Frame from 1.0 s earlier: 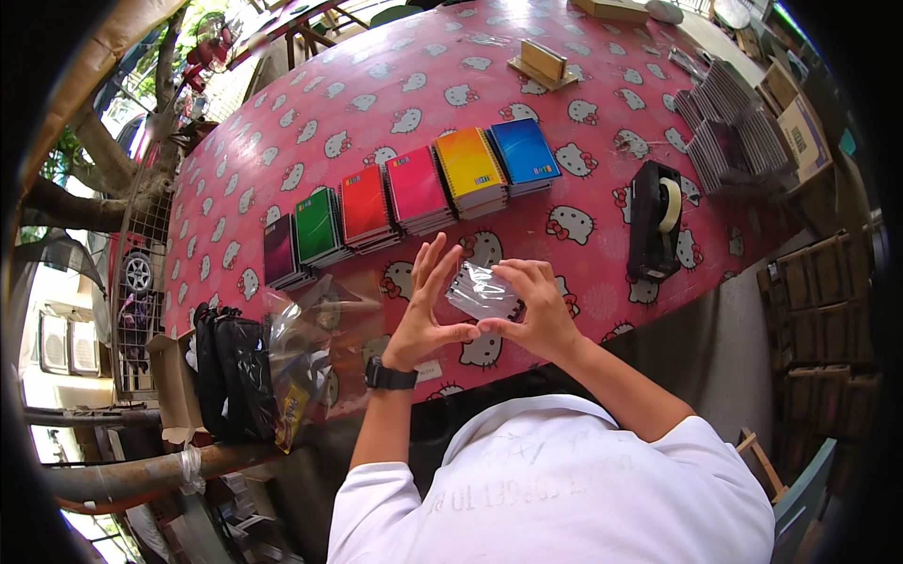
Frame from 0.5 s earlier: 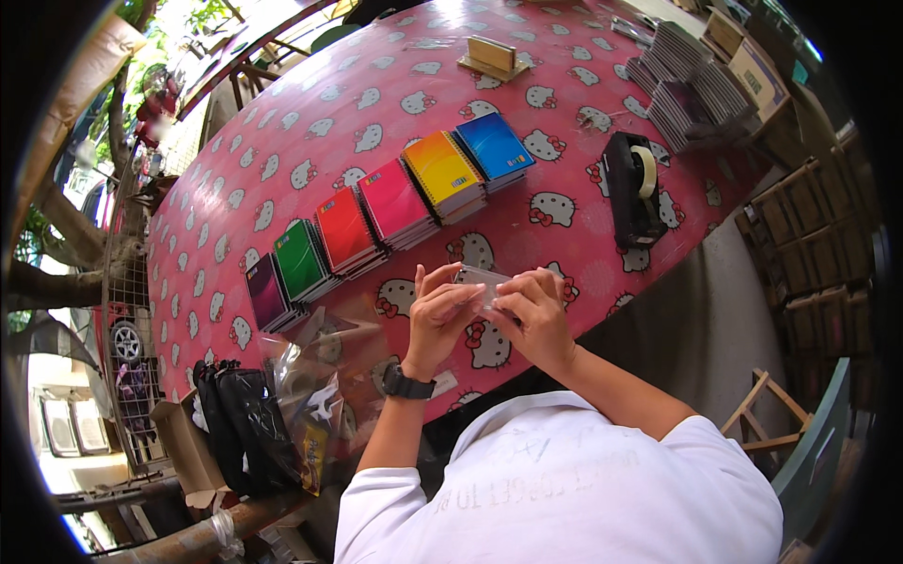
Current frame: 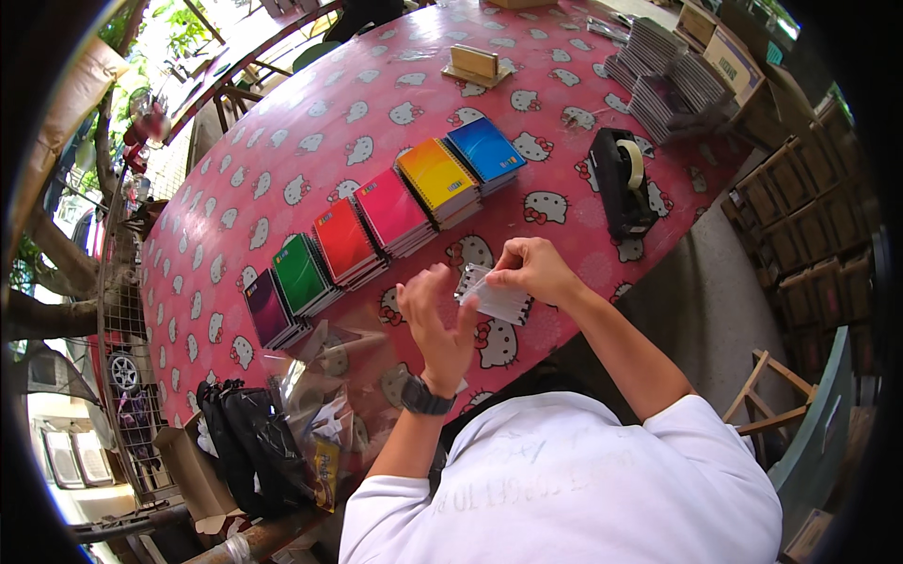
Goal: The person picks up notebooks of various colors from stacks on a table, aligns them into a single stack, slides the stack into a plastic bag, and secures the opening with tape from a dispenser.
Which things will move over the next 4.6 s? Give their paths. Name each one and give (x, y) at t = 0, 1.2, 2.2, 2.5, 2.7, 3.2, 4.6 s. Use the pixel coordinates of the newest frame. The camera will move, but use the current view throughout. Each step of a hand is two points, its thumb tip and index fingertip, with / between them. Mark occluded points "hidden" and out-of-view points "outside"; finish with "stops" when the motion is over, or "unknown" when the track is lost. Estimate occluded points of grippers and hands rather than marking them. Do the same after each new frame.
stack of spiral notebooks in clear plastic bag: (494, 295) (507, 293) (506, 295) (516, 299) (516, 299) (504, 291) (499, 288)
left hand: (484, 298)/(445, 261) (510, 339)/(509, 288) (502, 324)/(428, 261) (472, 278)/(433, 223) (471, 331)/(390, 262) (494, 323)/(496, 310) (504, 344)/(509, 296)
right hand: (490, 280)/(501, 273) (506, 265)/(510, 267) (527, 319)/(496, 267) (517, 242)/(508, 234) (568, 274)/(544, 217) (555, 304)/(532, 281) (646, 213)/(647, 213)

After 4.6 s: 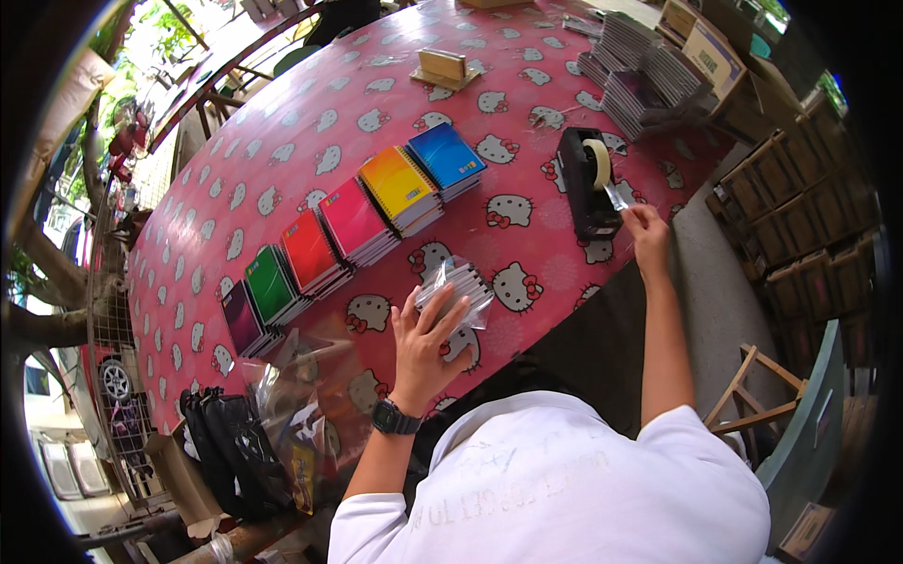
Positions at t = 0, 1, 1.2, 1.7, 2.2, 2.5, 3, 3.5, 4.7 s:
stack of spiral notebooks in clear plastic bag: (456, 295) (453, 297) (461, 298) (455, 300) (453, 303) (458, 312) (458, 311) (457, 310) (483, 255)
left hand: (467, 349)/(469, 301) (466, 332)/(458, 297) (470, 332)/(414, 283) (466, 322)/(454, 295) (445, 287)/(408, 254) (479, 336)/(464, 299) (484, 348)/(474, 300) (483, 351)/(474, 301) (484, 246)/(412, 203)
right hand: (621, 213)/(623, 213) (498, 313)/(489, 292) (476, 279)/(463, 258) (480, 322)/(455, 281) (455, 300)/(463, 282) (462, 276)/(462, 273) (613, 197)/(616, 205) (513, 260)/(516, 269) (508, 297)/(516, 231)

